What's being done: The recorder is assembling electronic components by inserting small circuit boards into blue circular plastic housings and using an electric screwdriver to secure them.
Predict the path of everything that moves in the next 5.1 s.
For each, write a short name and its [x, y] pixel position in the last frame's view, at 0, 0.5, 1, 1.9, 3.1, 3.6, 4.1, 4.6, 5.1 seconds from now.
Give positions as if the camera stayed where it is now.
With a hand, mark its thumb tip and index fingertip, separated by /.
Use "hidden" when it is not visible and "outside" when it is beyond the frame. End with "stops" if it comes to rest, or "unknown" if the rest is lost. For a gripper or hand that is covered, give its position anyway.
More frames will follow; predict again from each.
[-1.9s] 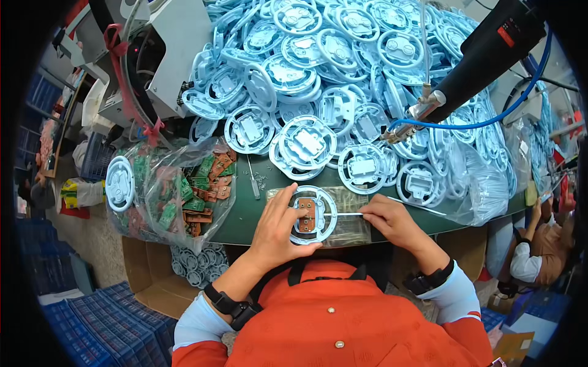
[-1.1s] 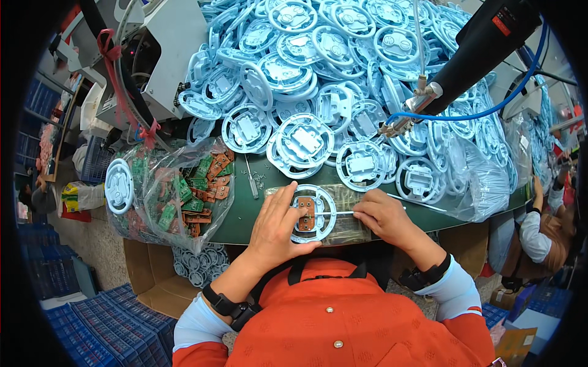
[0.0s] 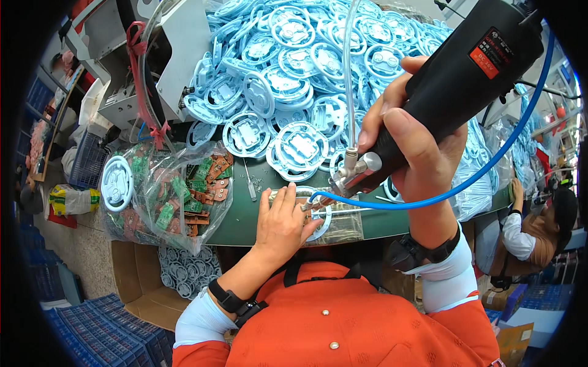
black electric screwdriver: [441, 96] [480, 80] [417, 91] [394, 88] [392, 81] [372, 77] [447, 70] [418, 65] [437, 86]
thin light blue plastic rod: [347, 211] [347, 211] [347, 211] hidden hidden hidden [357, 200] [365, 208] [365, 208]
left hand: [317, 222]/[305, 208] [307, 214]/[299, 210] [303, 220]/[299, 214] [302, 220]/[298, 213] [300, 246]/[298, 224] [301, 246]/[299, 224] [308, 240]/[307, 215] [294, 193]/[296, 181] [295, 190]/[300, 178]
right hand: [386, 112]/[395, 57] [453, 74]/[456, 33] [357, 122]/[375, 66] [341, 113]/[356, 68] [331, 98]/[346, 54] [308, 106]/[326, 60] [387, 77]/[399, 25] [375, 76]/[383, 36] [380, 117]/[386, 60]

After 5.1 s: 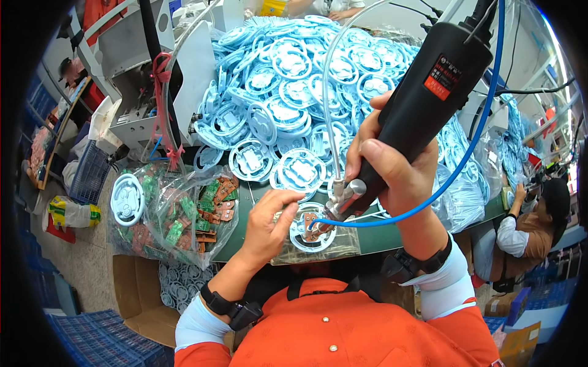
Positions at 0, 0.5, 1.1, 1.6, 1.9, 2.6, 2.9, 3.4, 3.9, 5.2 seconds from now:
black electric screwdriver: [418, 112] [400, 111] [429, 92] [443, 105] [441, 104] [451, 112] [437, 137] [438, 136] [433, 123] [418, 120]
left hand: [297, 209]/[301, 199] [316, 202]/[324, 181] [343, 207]/[341, 190] [343, 224]/[343, 202] [320, 232]/[319, 213] [314, 242]/[313, 218] [310, 255]/[310, 224] [311, 244]/[309, 227] [309, 254]/[309, 228] [313, 237]/[317, 225]
right hand: [367, 145]/[372, 97] [396, 124]/[370, 84] [504, 72]/[400, 35] [400, 139]/[387, 85] [399, 133]/[392, 73] [409, 140]/[416, 71] [371, 171]/[383, 118] [380, 158]/[388, 116] [375, 147]/[386, 103] [379, 145]/[399, 119]

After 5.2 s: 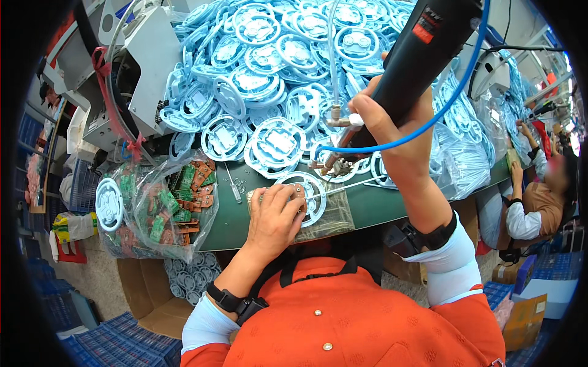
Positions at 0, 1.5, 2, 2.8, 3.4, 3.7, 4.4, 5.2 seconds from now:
black electric screwdriver: [406, 72] [417, 62] [417, 62] [417, 62] [386, 38] [366, 34] [389, 50] [426, 64]
blue circular housing with circuit board: [300, 199] [298, 200] [297, 200] [297, 197] [290, 196] [288, 190] [293, 195] [299, 199]
thin light blue plastic rod: [340, 189] [326, 195] [326, 196] [332, 188] hidden hidden hidden hidden
left hand: [300, 214]/[302, 202] [297, 219]/[304, 207] [312, 232]/[311, 200] [311, 226]/[310, 197] [298, 218]/[298, 194] [295, 213]/[296, 192] [304, 223]/[305, 197] [313, 226]/[310, 200]
right hand: [355, 102]/[379, 68] [336, 198]/[337, 195] [333, 201]/[334, 196] [338, 191]/[340, 183] [392, 77]/[424, 30] [348, 55]/[400, 7] [399, 85]/[381, 50] [347, 93]/[354, 29]

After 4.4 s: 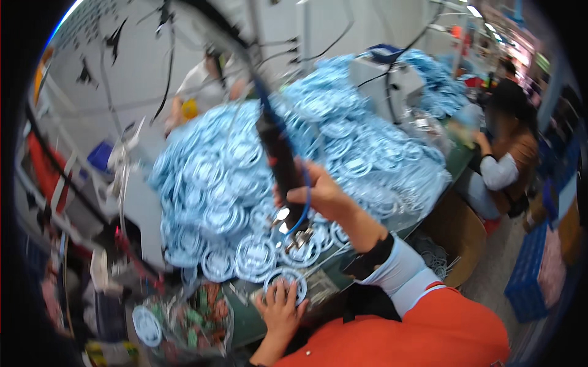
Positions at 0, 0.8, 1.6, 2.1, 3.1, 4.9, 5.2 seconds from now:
black electric screwdriver: [281, 165] [264, 198] [261, 204] [248, 195] [248, 225] [304, 165] [299, 151]
thin light blue plastic rod: hidden hidden hidden hidden hidden [319, 269] [334, 290]
left hand: [304, 303]/[293, 285] [310, 302]/[297, 285] [309, 303]/[296, 285] [288, 290]/[278, 277] [301, 307]/[285, 287] [276, 295]/[262, 288] [267, 297]/[271, 297]
right hand: [288, 194]/[275, 170] [245, 232]/[237, 191] [249, 237]/[241, 205] [234, 217]/[228, 182] [245, 252]/[235, 215] [294, 180]/[299, 151] [316, 170]/[323, 138]

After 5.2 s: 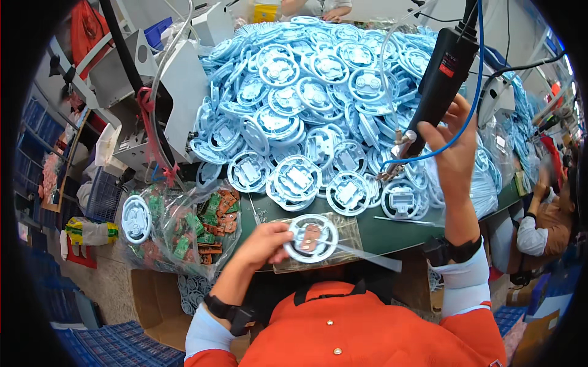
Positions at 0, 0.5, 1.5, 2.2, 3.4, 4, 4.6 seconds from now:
black electric screwdriver: [437, 94] [417, 80] stops
blue circular housing with circuit board: [311, 239] [285, 235] [284, 230] [304, 238] [310, 243] stops
thin light blue plastic rod: [358, 253] [334, 245] [344, 223] [351, 230] hidden [372, 226] [366, 227]
blue steering-wheel-shaped cover: hidden hidden hidden hidden [362, 224] [313, 238] [314, 241]
left hand: [288, 229]/[291, 230] [265, 235]/[268, 234] [267, 236]/[262, 219] [288, 242]/[289, 227] [289, 247]/[289, 237] [292, 238]/[296, 232] [288, 239]/[298, 233]
right hand: [427, 123]/[447, 96] [344, 186]/[345, 175] [415, 184]/[422, 181] [385, 92]/[396, 94] [375, 204]/[374, 192] [321, 266]/[307, 217] unknown

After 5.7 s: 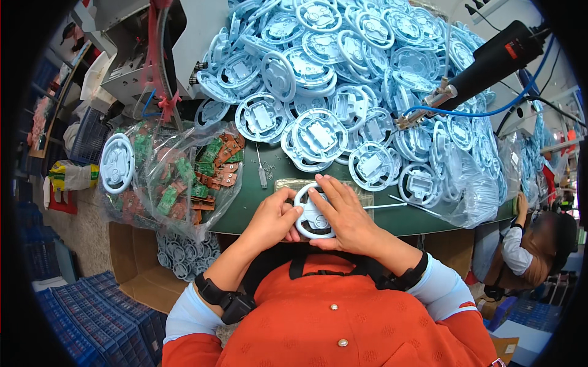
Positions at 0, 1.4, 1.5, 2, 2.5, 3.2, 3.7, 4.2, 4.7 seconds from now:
black electric screwdriver: [482, 73] [468, 64] [458, 74] [488, 89] [448, 86] [430, 68] [372, 68] [443, 82] [437, 103]
thin light blue plastic rod: [377, 206] [359, 236] [358, 240] [362, 234] [360, 230] [360, 224] [354, 221] [365, 224] [360, 215]
left hand: [301, 209]/[301, 203] [289, 215]/[296, 202] [296, 202]/[299, 188] [315, 235]/[315, 196] [316, 236]/[316, 196] [318, 232]/[292, 178] [320, 237]/[303, 186] [312, 231]/[310, 187] [312, 234]/[309, 193]
right hand: [316, 243]/[311, 190] [435, 68]/[435, 25] [420, 77]/[427, 30] [444, 85]/[453, 40] [389, 95]/[410, 54] [365, 80]/[392, 22] [303, 108]/[337, 63] [412, 97]/[437, 51] [398, 121]/[426, 89]

